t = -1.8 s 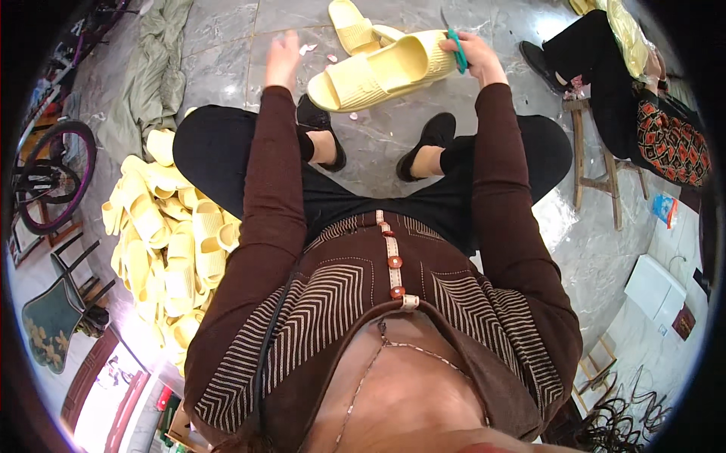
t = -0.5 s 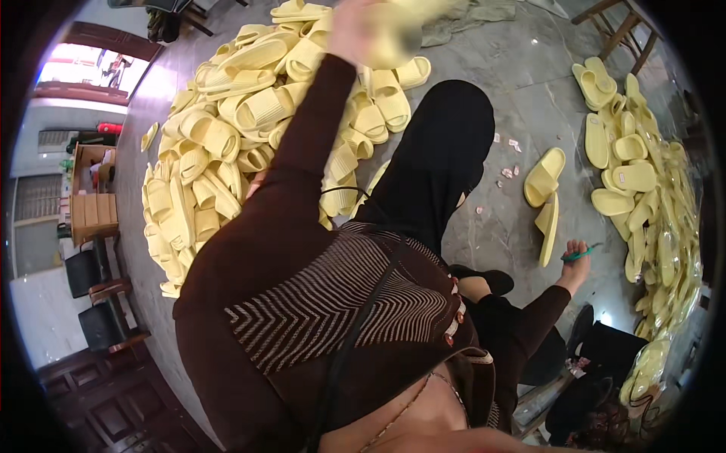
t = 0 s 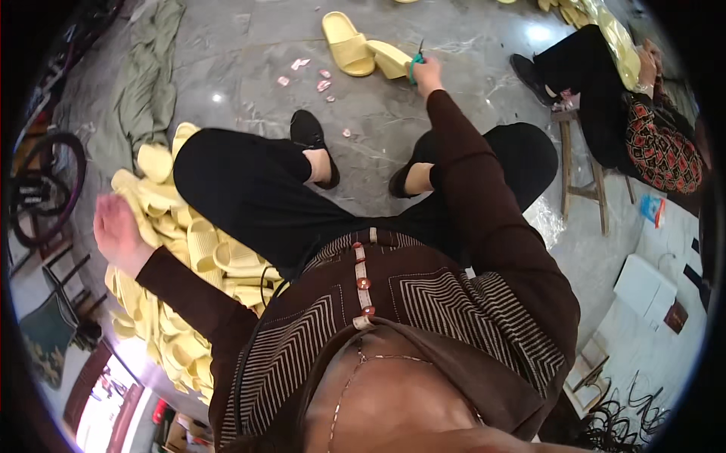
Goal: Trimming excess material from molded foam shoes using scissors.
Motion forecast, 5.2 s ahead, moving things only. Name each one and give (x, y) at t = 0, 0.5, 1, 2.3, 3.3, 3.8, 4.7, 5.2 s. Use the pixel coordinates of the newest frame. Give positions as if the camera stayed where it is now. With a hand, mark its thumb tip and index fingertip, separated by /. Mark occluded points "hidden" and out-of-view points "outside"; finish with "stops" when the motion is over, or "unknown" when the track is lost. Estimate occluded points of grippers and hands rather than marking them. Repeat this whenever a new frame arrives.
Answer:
green-handled scissors: (416, 63) (407, 84) (426, 69) (397, 144) (396, 138) (426, 99) (449, 83) (496, 53)
yellow foam slipper: (347, 44) (347, 44) (347, 44) (347, 44) (347, 44) (347, 44) (369, 122) (352, 60)
yellow foam slipper: (390, 59) (399, 61) (390, 46) (362, 150) (363, 152) (357, 82) (419, 102) (429, 51)
left hand: (96, 216)/(97, 200) (253, 32)/(263, 22) (324, 46)/(319, 36) (359, 122)/(357, 120) (360, 122)/(358, 119) (330, 69)/(330, 67) (346, 116)/(349, 118) (319, 60)/(323, 58)
right hand: (410, 61)/(411, 60) (407, 75)/(414, 75) (423, 57)/(423, 53) (390, 147)/(391, 145) (383, 141)/(388, 144) (415, 90)/(414, 90) (446, 87)/(449, 74) (483, 55)/(486, 42)

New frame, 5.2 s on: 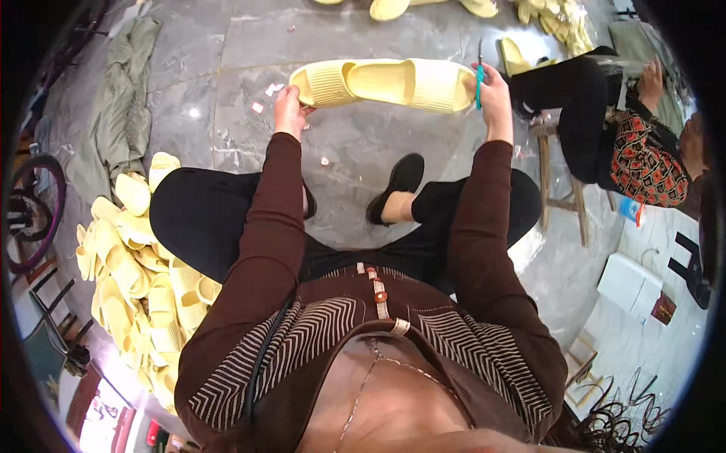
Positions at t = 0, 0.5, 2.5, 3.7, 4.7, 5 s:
green-handled scissors: (479, 77) (582, 83) (467, 68) hidden hidden hidden
yellow foam slipper: (329, 84) outside (86, 289) hidden hidden hidden
yellow foam slipper: (411, 84) (487, 35) (78, 236) hidden hidden hidden
left hand: (295, 85)/(299, 82) outside (104, 266)/(100, 266) unknown
right hand: (465, 79)/(469, 64) (562, 74)/(585, 63) (451, 59)/(454, 46) (379, 131)/(379, 120) (653, 340)/(680, 308) (650, 387)/(671, 376)

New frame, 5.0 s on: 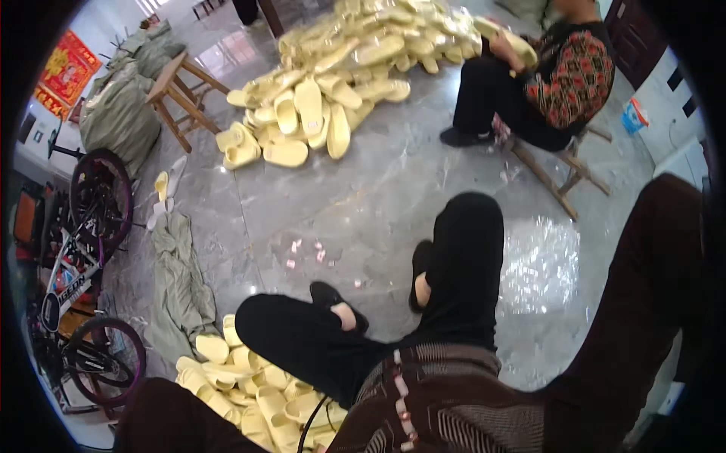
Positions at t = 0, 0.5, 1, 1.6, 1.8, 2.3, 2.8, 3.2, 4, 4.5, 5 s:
green-handled scissors: hidden hidden (403, 122) (362, 139) (356, 128) (361, 132) (355, 135) (364, 193) (341, 190) (337, 195) (337, 196)
yellow foam slipper: (338, 131) (338, 131) (338, 131) (338, 131) (338, 131) (338, 131) (338, 125) (333, 179) (318, 214) stops
yellow foam slipper: hidden hidden hidden hidden hidden hidden hidden (348, 151) (353, 198) (357, 241) hidden

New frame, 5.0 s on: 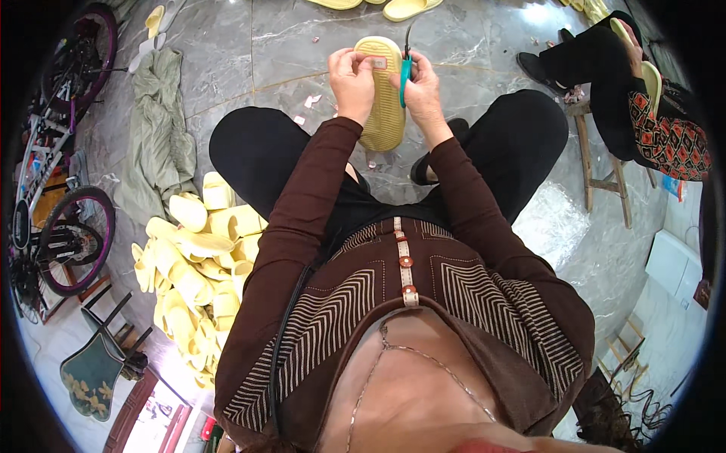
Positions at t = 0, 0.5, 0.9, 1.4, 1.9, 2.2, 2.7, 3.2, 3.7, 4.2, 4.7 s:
green-handled scissors: (405, 72) (455, 56) (477, 49) (455, 65) (432, 63) (419, 65) (402, 74) (408, 72) (425, 66) (438, 61) (446, 59)
yellow foam slipper: (381, 95) (406, 72) (399, 79) (410, 100) (426, 90) (433, 108) (422, 122) (426, 126) (424, 123) (429, 109) (379, 111)
yellow foam slipper: hidden hidden hidden (356, 80) (391, 99) (396, 101) (391, 114) (392, 116) (394, 103) (401, 98) (416, 88)
left hand: (369, 58)/(364, 56) (314, 61)/(314, 61) (378, 99)/(389, 107) (347, 73)/(367, 69) (377, 90)/(380, 87) (386, 99)/(385, 96) (373, 82)/(369, 72) (367, 79)/(360, 78) (321, 76)/(322, 73) (321, 81)/(322, 77) (339, 90)/(336, 80)
right hand: (389, 73)/(403, 54) (440, 51)/(447, 38) (467, 41)/(453, 21) (440, 67)/(436, 49) (417, 60)/(422, 47) (404, 69)/(419, 45) (387, 82)/(405, 54) (392, 80)/(410, 53) (405, 70)/(425, 51) (419, 61)/(438, 45) (435, 49)/(427, 45)

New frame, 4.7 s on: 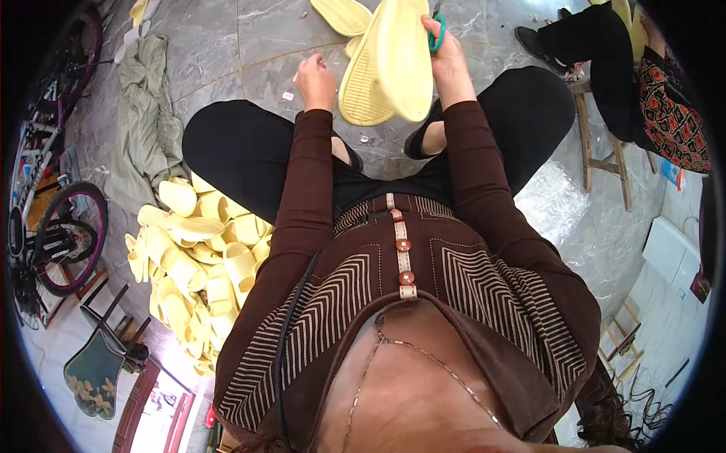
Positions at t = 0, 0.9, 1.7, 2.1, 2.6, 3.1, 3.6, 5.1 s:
green-handled scissors: (437, 29) hidden (378, 77) (375, 99) (376, 86) (393, 69) (412, 49) outside
yellow foam slipper: (364, 82) (380, 77) (326, 60) (325, 62) (329, 63) (316, 68) (329, 40) (404, 19)
yellow foam slipper: (405, 59) (433, 58) (360, 66) (360, 66) (360, 66) (360, 66) (360, 66) (355, 85)
left hand: (324, 64)/(321, 55) (343, 58)/(351, 49) (311, 52)/(310, 52) (313, 51)/(313, 50) (320, 53)/(319, 53) (286, 59)/(283, 57) (293, 38)/(291, 36) (348, 69)/(351, 65)
right hand: (425, 19)/(416, 15) (406, 38)/(399, 18) (369, 80)/(361, 73) (368, 101)/(354, 98) (368, 89)/(353, 89) (379, 68)/(378, 59) (393, 39)/(401, 35) outside

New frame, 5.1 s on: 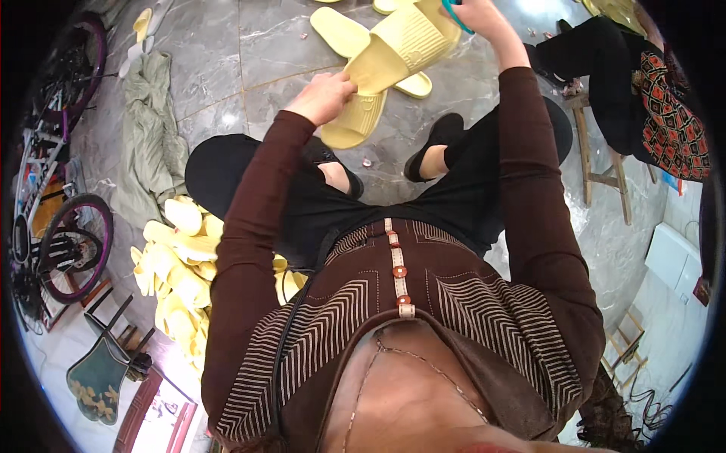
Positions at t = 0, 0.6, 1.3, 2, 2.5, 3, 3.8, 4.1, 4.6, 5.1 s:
green-handled scissors: (455, 14) (424, 61) (436, 28) (425, 21) (408, 15) (399, 65) (383, 85) (398, 74) (376, 75) (429, 38)
yellow foam slipper: (403, 45) (386, 108) (382, 72) (369, 53) (329, 44) hidden hidden hidden hidden hidden
yellow foam slipper: (354, 117) (329, 175) (292, 160) (300, 94) (276, 103) hidden hidden hidden hidden hidden
yellow foam slipper: (413, 84) (413, 84) (413, 84) (413, 84) (413, 84) (413, 84) (413, 84) (385, 59) (370, 51) (393, 32)
left hand: (348, 96)/(351, 92) (330, 151)/(328, 130) (276, 143)/(282, 125) (250, 66)/(265, 71) (257, 93)/(255, 72) (162, 296)/(158, 298) (219, 68)/(221, 60) (295, 36)/(289, 35) (365, 41)/(333, 46) (334, 48)/(330, 46)
right hand: (441, 1)/outside (415, 66)/(403, 61) (426, 31)/(410, 21) (407, 23)/(403, 8) (393, 13)/(393, 10) (390, 62)/(395, 65) (373, 78)/(372, 79) (391, 68)/(398, 68) (373, 77)/(380, 64) (413, 31)/(417, 30)

